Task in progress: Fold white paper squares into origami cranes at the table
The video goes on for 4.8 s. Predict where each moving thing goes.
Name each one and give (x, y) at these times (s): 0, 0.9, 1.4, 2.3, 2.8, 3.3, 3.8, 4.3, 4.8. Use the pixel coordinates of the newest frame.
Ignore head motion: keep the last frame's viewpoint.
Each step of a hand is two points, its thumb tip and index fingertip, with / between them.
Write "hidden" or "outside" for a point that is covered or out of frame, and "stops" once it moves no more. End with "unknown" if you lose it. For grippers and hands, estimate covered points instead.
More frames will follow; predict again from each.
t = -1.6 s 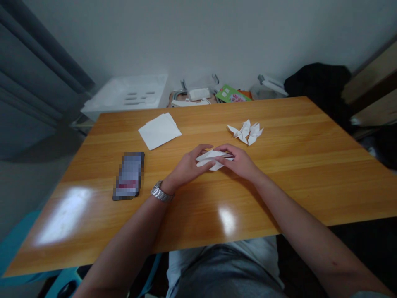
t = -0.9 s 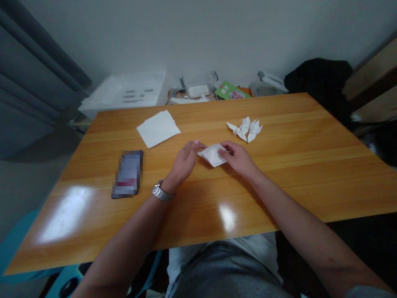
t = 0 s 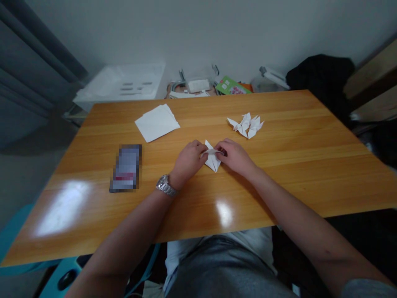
left hand: (207, 154)/(207, 154) (207, 154)/(206, 154) (206, 154)/(206, 155) (207, 151)/(206, 149) (208, 150)/(205, 147) (206, 149)/(205, 145) (205, 153)/(206, 148) (213, 150)/(209, 153) (209, 152)/(210, 153)

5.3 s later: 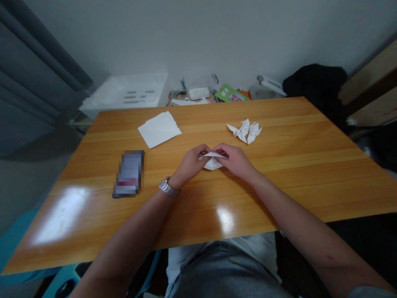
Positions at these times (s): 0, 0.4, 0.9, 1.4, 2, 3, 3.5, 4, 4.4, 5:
left hand: (211, 156)/(212, 156) (212, 158)/(212, 156) (212, 154)/(212, 156) (212, 154)/(211, 154) (213, 154)/(211, 157) (214, 158)/(213, 161) (215, 158)/(213, 161) (215, 158)/(213, 156) (210, 158)/(211, 147) (209, 158)/(213, 155)
right hand: (216, 158)/(211, 154) (219, 159)/(212, 153) (219, 161)/(212, 154) (216, 156)/(216, 153) (219, 150)/(220, 152) (216, 157)/(216, 158) (217, 157)/(213, 160) (219, 153)/(217, 157) (224, 147)/(222, 150) (214, 162)/(215, 165)

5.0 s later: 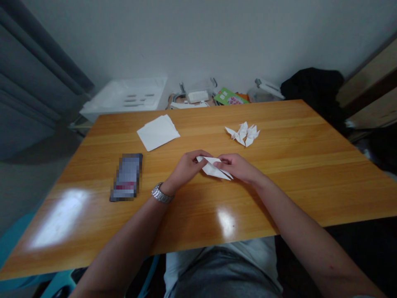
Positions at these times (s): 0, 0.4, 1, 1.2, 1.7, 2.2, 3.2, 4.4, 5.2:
left hand: (207, 160)/(212, 158) (206, 151)/(209, 151) (208, 151)/(207, 152) (204, 149)/(207, 151) (209, 152)/(207, 151) (209, 153)/(209, 156) (208, 155)/(208, 158) (209, 159)/(209, 161) (212, 161)/(210, 161)

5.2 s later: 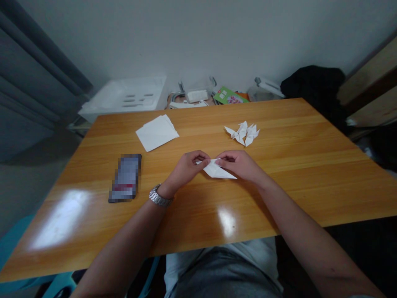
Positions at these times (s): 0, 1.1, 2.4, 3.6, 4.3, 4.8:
partly folded white origami paper: (216, 169) (215, 174) (217, 168) (209, 155) (215, 157) (215, 161)
left hand: (211, 161)/(210, 162) (212, 165)/(212, 167) (212, 162)/(211, 163) (205, 152)/(199, 155) (210, 156)/(204, 146) (210, 160)/(212, 158)
right hand: (216, 162)/(214, 164) (215, 165)/(214, 167) (224, 153)/(223, 152) (211, 169)/(211, 157) (222, 157)/(216, 152) (220, 156)/(218, 152)

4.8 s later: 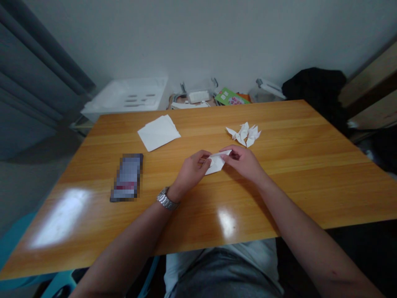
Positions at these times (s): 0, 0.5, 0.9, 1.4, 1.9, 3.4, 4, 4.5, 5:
partly folded white origami paper: (216, 161) (212, 171) (214, 171) (212, 170) (214, 171) (212, 177) stops
left hand: (212, 160)/(213, 158) (216, 163)/(214, 166) (215, 162)/(215, 165) (215, 162)/(213, 164) (215, 161)/(213, 163) (214, 157)/(211, 160) stops
right hand: (221, 156)/(219, 153) (217, 163)/(213, 161) (219, 159)/(216, 156) (217, 156)/(216, 158) (217, 157)/(216, 158) (211, 172)/(215, 176) stops

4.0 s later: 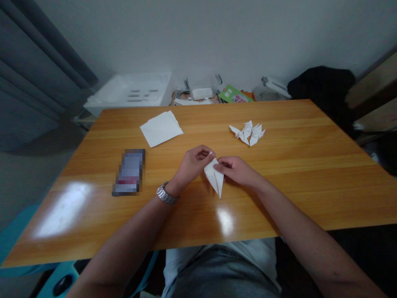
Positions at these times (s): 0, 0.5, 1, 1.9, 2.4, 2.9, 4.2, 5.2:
partly folded white origami paper: (215, 175) (215, 175) (215, 174) (216, 169) (218, 165) (217, 167) (216, 166) (213, 152)
left hand: (216, 155)/(213, 156) (217, 155)/(213, 157) (215, 153)/(212, 157) (213, 156)/(210, 157) (210, 156)/(211, 155) (213, 159)/(213, 161) (214, 159)/(212, 160) (209, 153)/(202, 154)
right hand: (213, 168)/(216, 173) (213, 167)/(218, 174) (213, 167)/(216, 173) (215, 164)/(216, 168) (219, 158)/(220, 160) (219, 161)/(219, 161) (225, 156)/(223, 156) (222, 152)/(219, 152)

